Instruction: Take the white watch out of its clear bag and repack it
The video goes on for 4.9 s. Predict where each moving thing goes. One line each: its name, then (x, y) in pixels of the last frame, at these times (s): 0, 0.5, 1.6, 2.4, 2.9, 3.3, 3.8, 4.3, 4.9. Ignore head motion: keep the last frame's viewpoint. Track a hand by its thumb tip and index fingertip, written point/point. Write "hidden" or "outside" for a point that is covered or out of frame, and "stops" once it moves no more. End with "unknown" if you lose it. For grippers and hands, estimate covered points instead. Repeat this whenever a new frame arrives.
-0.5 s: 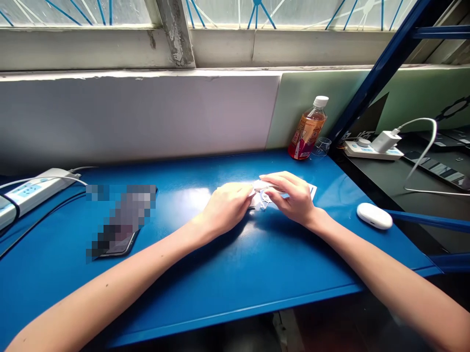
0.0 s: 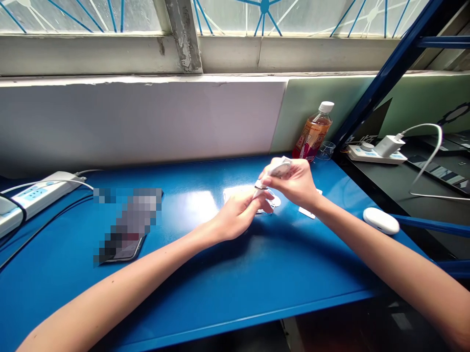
white wristwatch: (276, 168) (253, 163) (253, 165) (253, 160) (258, 162) (258, 163) (257, 167) stops
left hand: (266, 195)/(273, 208) (263, 185)/(279, 200) (263, 191)/(277, 203) (269, 190)/(271, 195) (265, 188)/(276, 200) (267, 195)/(276, 199) stops
right hand: (262, 178)/(264, 182) (253, 149)/(233, 156) (257, 146)/(233, 170) (253, 149)/(239, 160) (250, 165)/(235, 162) (250, 168)/(237, 163) (256, 150)/(235, 165) stops

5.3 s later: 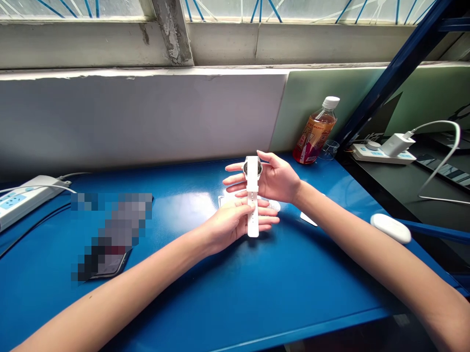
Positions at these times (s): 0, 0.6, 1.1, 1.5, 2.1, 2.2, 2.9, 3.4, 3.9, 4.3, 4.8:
white wristwatch: (253, 171) (274, 168) (269, 187) (267, 195) (261, 189) (255, 179) (257, 199) (270, 196) (265, 202) stops
clear plastic bag with white label: (228, 198) (228, 198) (228, 198) (228, 198) (228, 198) (228, 198) (228, 198) (250, 208) stops
left hand: (264, 203)/(272, 205) (229, 170)/(265, 189) (262, 203)/(269, 202) (274, 210)/(279, 224) (265, 201)/(267, 213) (255, 194)/(257, 204) (249, 206)/(253, 190) (258, 223)/(250, 197) stops
right hand: (254, 153)/(228, 171) (285, 152)/(271, 163) (271, 179)/(263, 178) (269, 180)/(253, 182) (271, 181)/(260, 173) (272, 177)/(262, 172) (265, 198)/(259, 193) (283, 187)/(279, 191) (272, 195)/(271, 196) (272, 206)/(266, 206) (270, 204)/(266, 207)

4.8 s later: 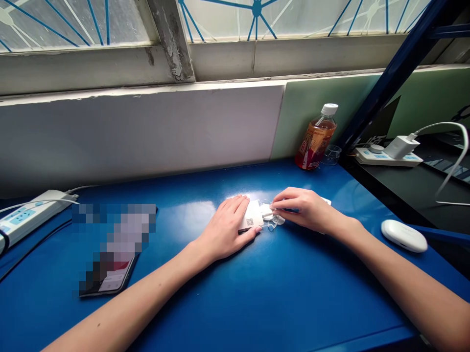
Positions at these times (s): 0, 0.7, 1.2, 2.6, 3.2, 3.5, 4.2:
right hand: (275, 212)/(271, 215) (275, 213)/(264, 207) (275, 224)/(257, 199) (266, 224)/(255, 220) (265, 230)/(253, 217) (268, 230)/(253, 215) (276, 208)/(259, 201)

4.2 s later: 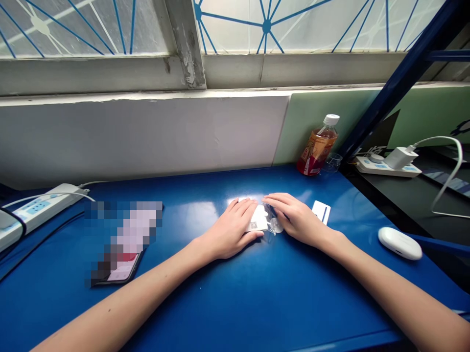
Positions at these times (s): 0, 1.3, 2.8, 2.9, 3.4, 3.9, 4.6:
white wristwatch: hidden (272, 203) (261, 215) stops
clear plastic bag with white label: (260, 218) (269, 208) (261, 223) stops
left hand: (264, 234)/(262, 208) (258, 231)/(255, 192) (260, 251)/(255, 203) stops
right hand: (277, 211)/(262, 204) (284, 193)/(282, 193) (276, 246)/(266, 198) stops

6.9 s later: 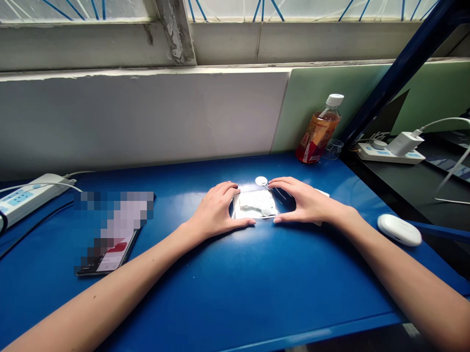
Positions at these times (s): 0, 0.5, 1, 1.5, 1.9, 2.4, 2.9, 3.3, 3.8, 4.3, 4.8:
left hand: (256, 225)/(243, 194) (254, 228)/(247, 190) (246, 208)/(246, 199) (244, 205)/(248, 193) (246, 204)/(250, 195) (252, 223)/(250, 195) (247, 228)/(242, 196) (247, 230)/(242, 196) (247, 229)/(244, 197) (247, 227)/(244, 198) (244, 223)/(240, 198)
right hand: (276, 224)/(266, 188) (275, 222)/(267, 191) (275, 200)/(265, 198) (271, 195)/(272, 197) (269, 219)/(261, 194) (269, 225)/(261, 196) (269, 226)/(261, 195) (269, 225)/(261, 195) (276, 208)/(263, 195) (276, 207)/(261, 198) (277, 197)/(272, 199)

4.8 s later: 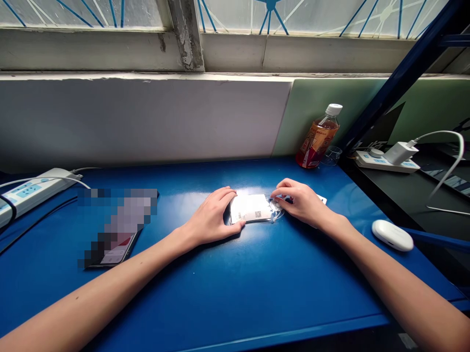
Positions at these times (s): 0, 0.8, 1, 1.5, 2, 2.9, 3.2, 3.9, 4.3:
white wristwatch: hidden hidden hidden (272, 203) (272, 202) (281, 182) (275, 184) (266, 199) (287, 195)
clear plastic bag with white label: (250, 208) (250, 207) (248, 207) (247, 205) (247, 206) (248, 209) (249, 209) (262, 214) (262, 214)
left hand: (244, 223)/(241, 199) (245, 224)/(243, 197) (244, 222)/(242, 197) (243, 219)/(241, 197) (242, 220)/(241, 198) (242, 223)/(242, 199) (245, 221)/(237, 182) (251, 211)/(258, 208) (264, 215)/(273, 228)
right hand: (277, 199)/(272, 201) (269, 213)/(267, 209) (267, 209)/(267, 209) (279, 206)/(276, 201) (271, 210)/(264, 194) (283, 189)/(279, 183) (276, 192)/(283, 158) (276, 203)/(265, 197) (273, 204)/(272, 197)

